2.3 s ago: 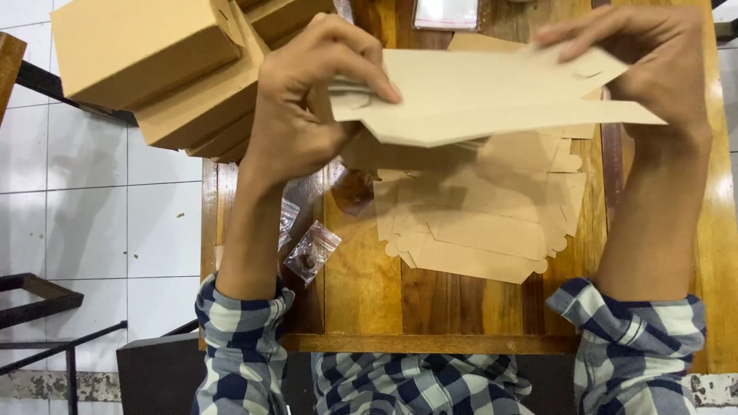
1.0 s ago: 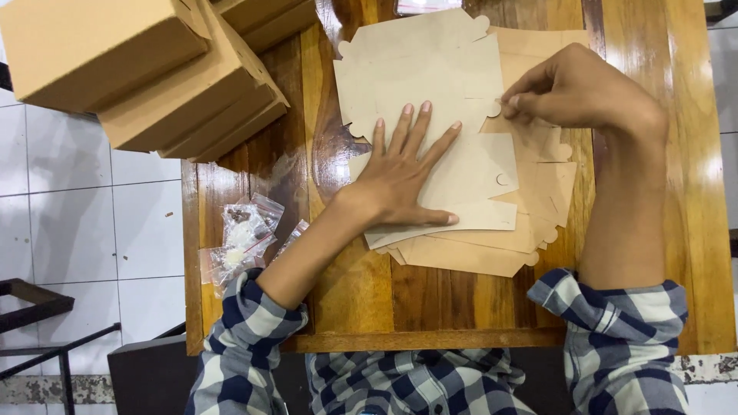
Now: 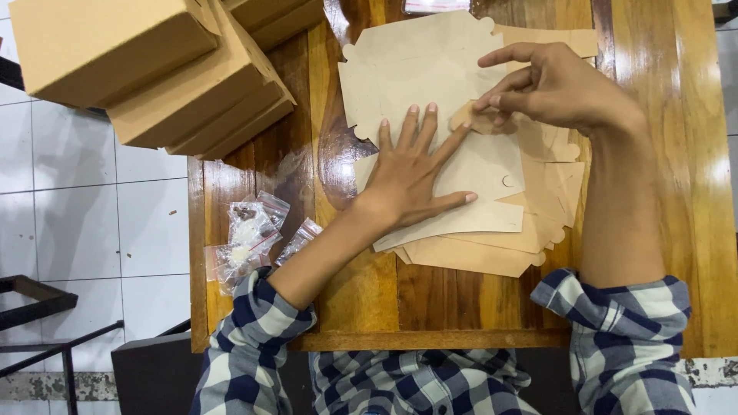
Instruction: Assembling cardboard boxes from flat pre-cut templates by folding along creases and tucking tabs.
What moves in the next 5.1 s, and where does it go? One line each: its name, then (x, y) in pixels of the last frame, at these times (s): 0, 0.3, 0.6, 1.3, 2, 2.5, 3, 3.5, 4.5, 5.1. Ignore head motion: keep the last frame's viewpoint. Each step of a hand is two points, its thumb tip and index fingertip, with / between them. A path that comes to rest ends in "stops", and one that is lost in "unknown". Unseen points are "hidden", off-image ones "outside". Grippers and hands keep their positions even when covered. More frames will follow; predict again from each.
flat die-cut cardboard box template: (436, 129) (433, 132) (431, 131) (431, 132) (426, 135) (428, 133) (430, 133) (424, 135) stops
left hand: (476, 197)/(468, 124) (474, 198)/(462, 129) (471, 198)/(461, 130) (502, 352)/(527, 280) (486, 338)/(516, 301) (455, 167)/(465, 105) (400, 138)/(409, 116) (330, 140)/(346, 144) (377, 144)/(369, 112) (373, 155)/(370, 112)
right hand: (490, 104)/(479, 69) (483, 124)/(489, 29) (472, 138)/(486, 33) (466, 119)/(486, 35) (468, 137)/(486, 36) (470, 105)/(483, 38) (472, 140)/(479, 38) (464, 128)/(397, 69) (441, 137)/(389, 138) (439, 136)/(389, 138)

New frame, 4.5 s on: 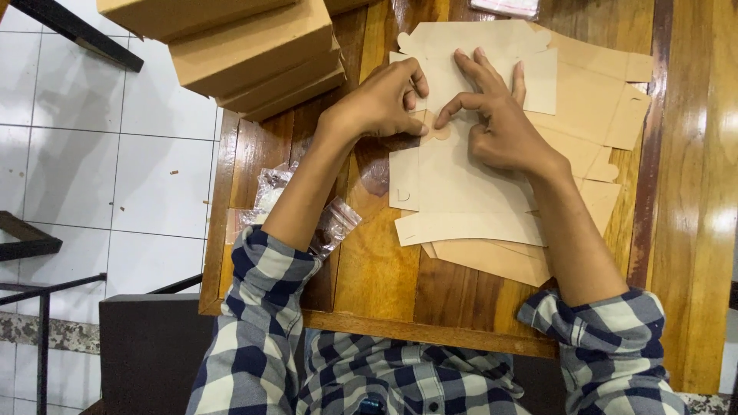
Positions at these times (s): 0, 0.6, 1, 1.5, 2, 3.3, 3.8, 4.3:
flat die-cut cardboard box template: (470, 131) (471, 133) (470, 132) (471, 132) (472, 133) (560, 72) (504, 92) (488, 129)
left hand: (423, 134)/(421, 99) (418, 143)/(422, 99) (422, 139)/(421, 99) (423, 111)/(420, 91) (422, 136)/(419, 97) (485, 4)/outside (460, 80)/outside (439, 102)/(411, 24)
right hand: (491, 136)/(439, 128) (489, 135)/(439, 129) (490, 136)/(438, 129) (491, 134)/(440, 130) (490, 134)/(440, 128) outside (588, 59)/(588, 71) (561, 117)/(558, 121)

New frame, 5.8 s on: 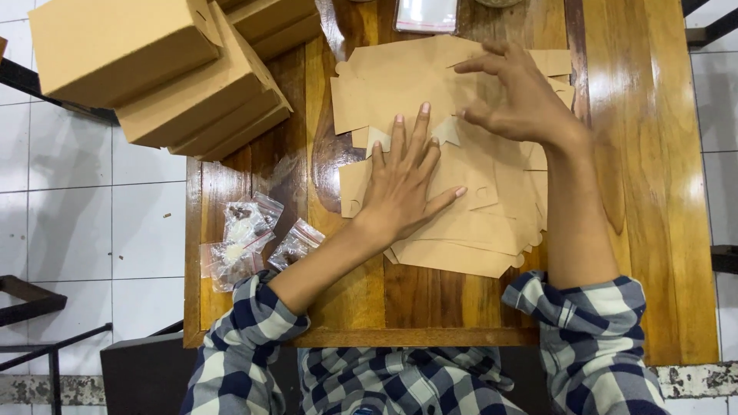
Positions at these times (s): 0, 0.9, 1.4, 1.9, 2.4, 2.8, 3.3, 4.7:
left hand: (463, 190)/(435, 144) (469, 205)/(437, 149) (469, 205)/(434, 152) (470, 205)/(435, 150) (469, 205)/(436, 151) (469, 205)/(435, 151) (468, 206)/(439, 149) (366, 144)/(343, 132)
right hand: (465, 115)/(457, 72) (446, 139)/(448, 61) (454, 154)/(449, 65) (443, 130)/(445, 67) (455, 152)/(447, 65) (455, 152)/(448, 66) (451, 142)/(445, 67) (382, 146)/(394, 85)

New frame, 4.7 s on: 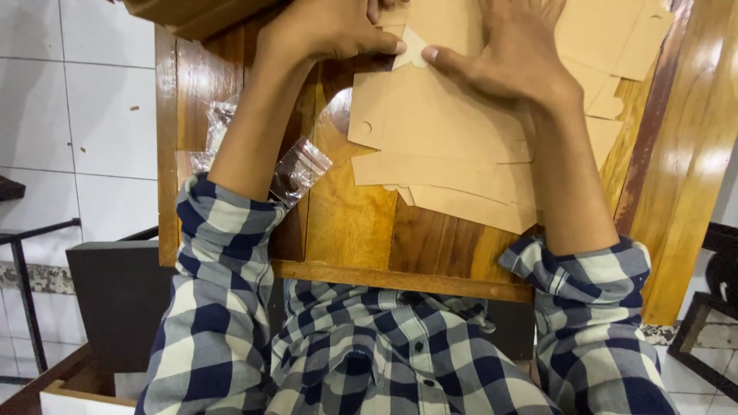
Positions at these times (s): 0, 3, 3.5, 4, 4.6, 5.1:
flat die-cut cardboard box template: (459, 67) (458, 67) (463, 56) (461, 51) outside (629, 19)
left hand: (400, 48)/(372, 25) (404, 38)/outside (424, 53)/(414, 4) (400, 47)/(369, 50) outside (567, 162)/(620, 142)

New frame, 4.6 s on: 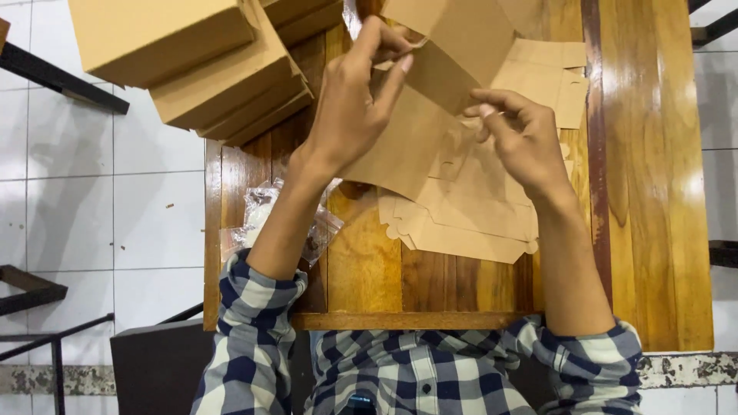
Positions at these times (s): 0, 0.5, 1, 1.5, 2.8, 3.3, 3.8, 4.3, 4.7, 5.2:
flat die-cut cardboard box template: (429, 90) (515, 98) (476, 155) (443, 144) (442, 148) (443, 148) (444, 148) (443, 147) (440, 150) (436, 151)
left hand: (408, 61)/(407, 58) (497, 192)/(523, 173) (422, 204)/(434, 222) (385, 169)/(411, 143) (446, 223)/(466, 169) (443, 225)/(466, 170) (442, 224)/(466, 171) (442, 223)/(466, 170) (399, 215)/(407, 189) (383, 232)/(376, 203)
right hand: (481, 110)/(471, 95) (608, 63)/(537, 56) (626, 108)/(550, 111) (515, 175)/(520, 155) (488, 175)/(517, 112) (487, 167)/(516, 112) (494, 196)/(520, 110) (488, 183)/(516, 112) (486, 178)/(508, 120) (490, 198)/(502, 124)

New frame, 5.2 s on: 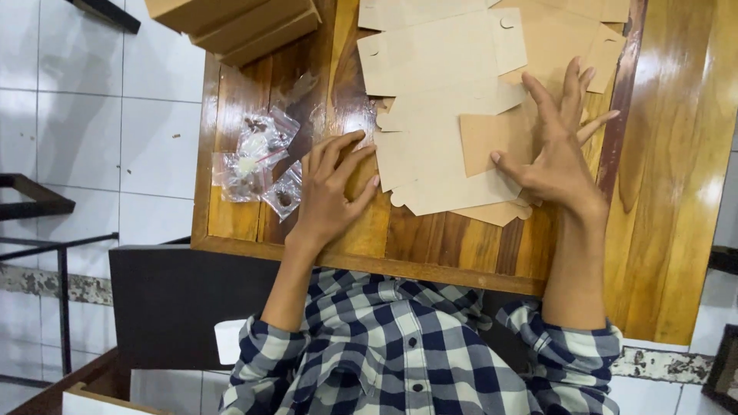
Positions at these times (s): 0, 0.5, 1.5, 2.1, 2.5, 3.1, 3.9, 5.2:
flat die-cut cardboard box template: (444, 98) (445, 101) (441, 102) (440, 102) (442, 101) (442, 101) (446, 100) (465, 102)
left hand: (376, 178)/(373, 146) (408, 163)/(400, 144) (418, 177)/(392, 134) (403, 134)/(389, 130) (414, 160)/(387, 133) (413, 167)/(388, 131) (417, 158)/(389, 117) (402, 136)/(390, 122)
right hand: (492, 157)/(520, 77) (466, 156)/(444, 109) (475, 157)/(431, 133) (477, 154)/(433, 133) (477, 155)/(433, 131) (475, 151)/(434, 131) (489, 152)/(456, 125) (503, 142)/(503, 118)

